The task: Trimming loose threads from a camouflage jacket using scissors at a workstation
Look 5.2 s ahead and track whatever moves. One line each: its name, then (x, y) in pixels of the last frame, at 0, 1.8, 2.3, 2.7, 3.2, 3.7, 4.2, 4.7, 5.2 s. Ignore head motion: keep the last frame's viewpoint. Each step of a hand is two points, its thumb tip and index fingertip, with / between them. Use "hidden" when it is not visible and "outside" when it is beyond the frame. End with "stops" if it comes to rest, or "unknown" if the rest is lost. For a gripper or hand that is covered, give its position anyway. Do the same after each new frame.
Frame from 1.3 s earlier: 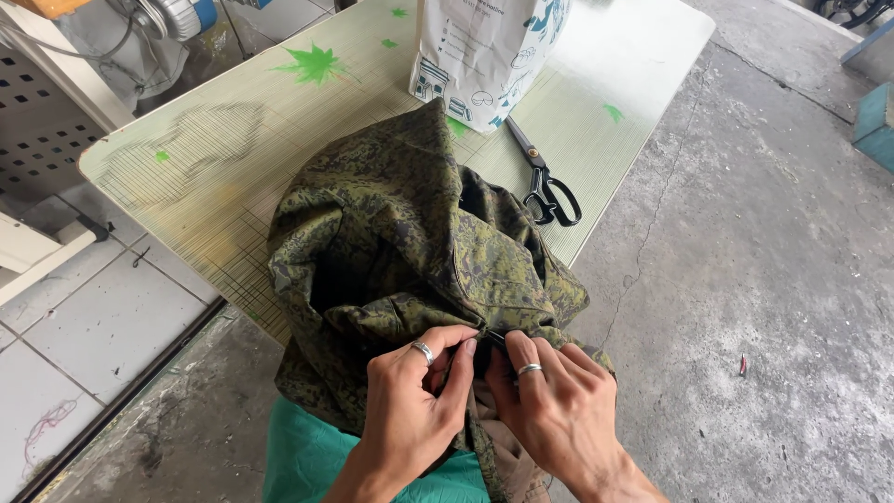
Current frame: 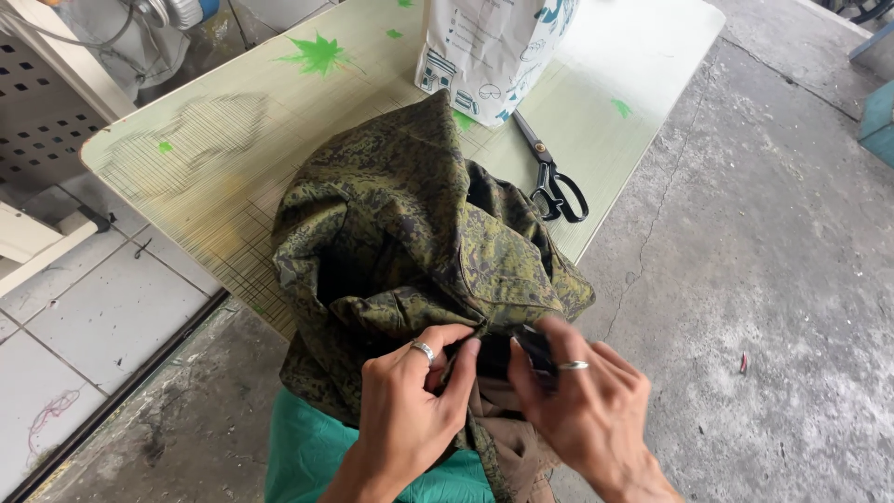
camouflage jacket: (426, 265) (475, 323) (460, 340) (444, 347) (446, 344) (431, 345) (430, 337) (423, 333) (415, 324)
small black thread snips: (532, 349) hidden hidden hidden outside outside outside outside outside
left hand: (477, 346)/(475, 335) (426, 446)/(436, 413) (503, 452)/(483, 443) (339, 434)/(349, 393) outside outside outside outside outside

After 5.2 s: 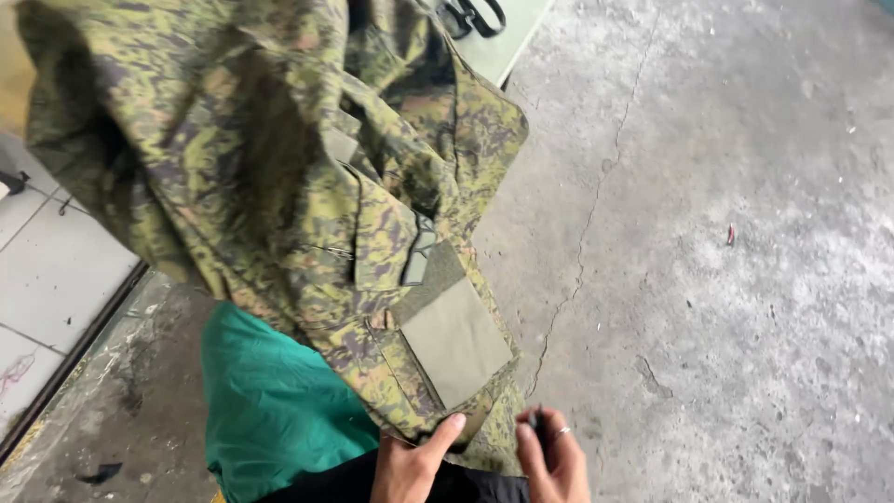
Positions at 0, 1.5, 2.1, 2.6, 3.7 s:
camouflage jacket: (300, 175) (319, 200) (322, 198) (323, 197) (326, 205)
small black thread snips: (539, 426) (492, 424) (491, 423) (493, 421) (501, 416)
left hand: (458, 418)/(431, 395) (464, 415)/(427, 395) (464, 411)/(446, 403) (463, 409)/(436, 399) (469, 409)/(450, 401)
right hand: (522, 426)/(519, 422) (476, 420)/(484, 429) (475, 419)/(484, 424) (476, 414)/(482, 424) (488, 412)/(490, 426)

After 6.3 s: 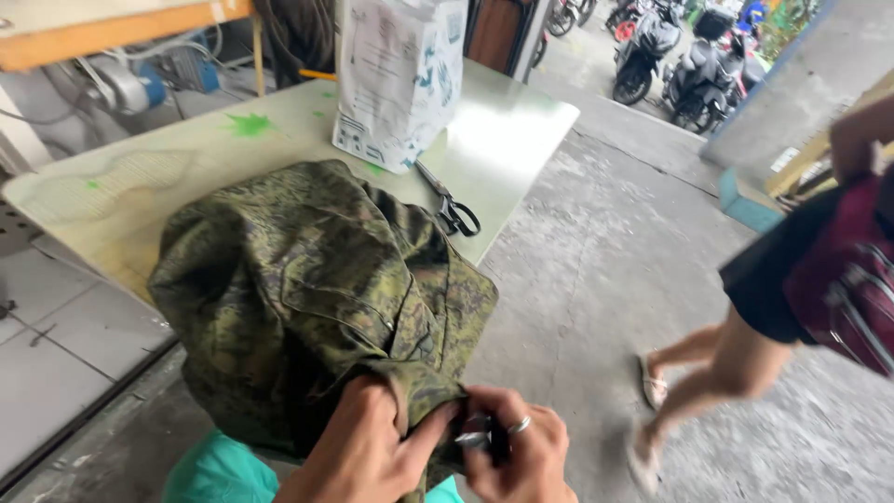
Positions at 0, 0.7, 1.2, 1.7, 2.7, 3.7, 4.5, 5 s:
camouflage jacket: (324, 307) (333, 310) (336, 312) (330, 314) (345, 320) (334, 322) stops
small black thread snips: (478, 433) outside outside outside outside outside outside outside
right hand: (479, 438)/(464, 396) outside outside outside outside outside outside outside

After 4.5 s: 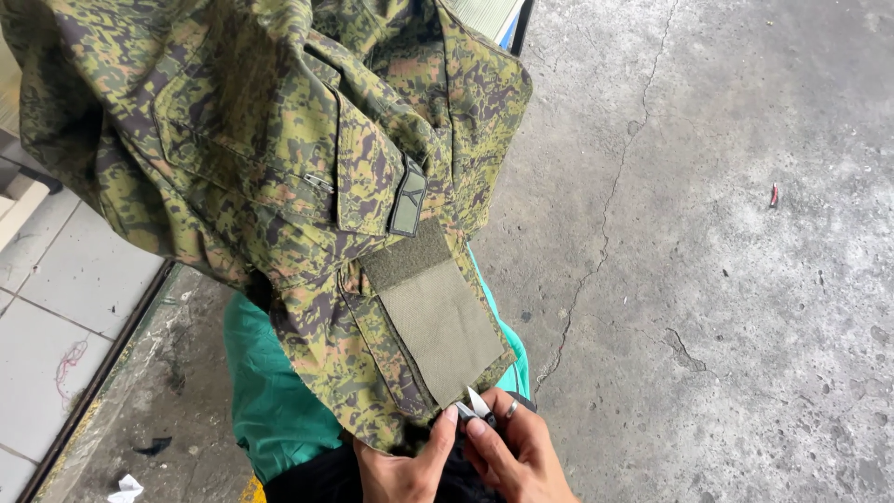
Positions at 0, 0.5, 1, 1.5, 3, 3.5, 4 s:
camouflage jacket: (300, 168) (303, 168) (311, 164) (311, 169) (320, 160) (308, 161) (249, 169)
small black thread snips: (476, 411) (478, 411) (495, 411) (494, 428) (502, 421) hidden hidden
left hand: (450, 407)/(415, 381) (451, 411)/(403, 393) (426, 426)/(401, 442) (431, 419)/(402, 405) (324, 400)/(317, 367) (386, 427)/(350, 376) (331, 464)/(308, 389)
right hand: (469, 418)/(468, 428) (476, 415)/(472, 429) (491, 427)/(493, 398) (468, 427)/(482, 411) (456, 422)/(487, 437) (492, 425)/(505, 431) unknown

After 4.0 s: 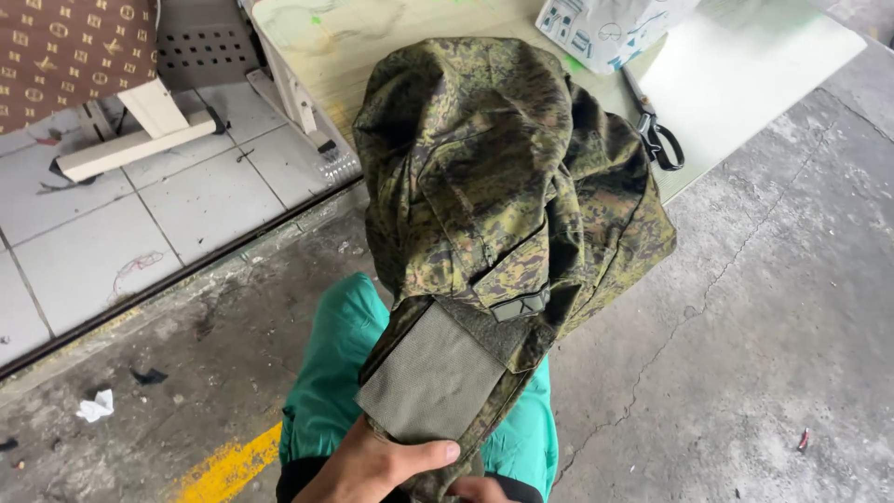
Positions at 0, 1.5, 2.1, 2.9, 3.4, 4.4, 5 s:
camouflage jacket: (496, 210) (484, 222) (484, 217) (484, 226) stops
small black thread snips: hidden (509, 465) (507, 464) (514, 466) (518, 462) (526, 465) (523, 447)
left hand: (452, 450)/(433, 384) (466, 454)/(421, 383) (467, 451)/(444, 408) (477, 440)/(457, 399) (481, 452)/(461, 413) (481, 453)/(452, 410) (480, 453)/(449, 402)

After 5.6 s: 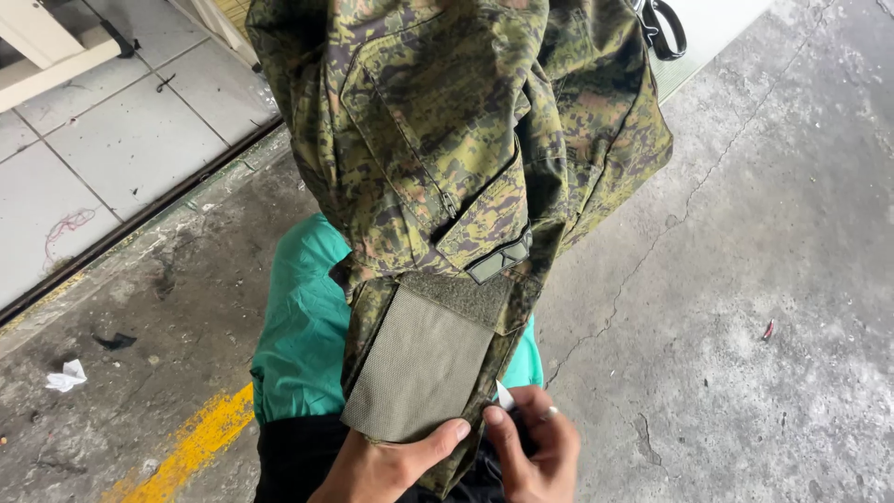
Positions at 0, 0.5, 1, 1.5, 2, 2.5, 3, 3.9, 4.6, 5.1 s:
camouflage jacket: (454, 168) (453, 159) (473, 148) (463, 156) (460, 157) (479, 146) (477, 151) (481, 126) (451, 124) (459, 97)
small black thread snips: (510, 408) (524, 409) (550, 406) (548, 399) (555, 401) (601, 398) (589, 396) (578, 385) (531, 346) (545, 336)
left hand: (461, 427)/(431, 379) (420, 416)/(371, 370) (515, 405)/(490, 390) (495, 391)/(489, 398) (514, 391)/(506, 387) (553, 382)/(542, 389) (557, 387)/(543, 395) (587, 329)/(601, 275) (375, 116)/(319, 38) (572, 185)/(576, 115)
right hand: (491, 407)/(498, 411) (495, 400)/(486, 398) (509, 396)/(514, 419) (515, 386)/(518, 407) (532, 382)/(528, 390) (570, 387)/(578, 382) (583, 390)/(592, 391) (544, 363)/(542, 377) (497, 321)/(517, 353) (506, 326)/(507, 326)

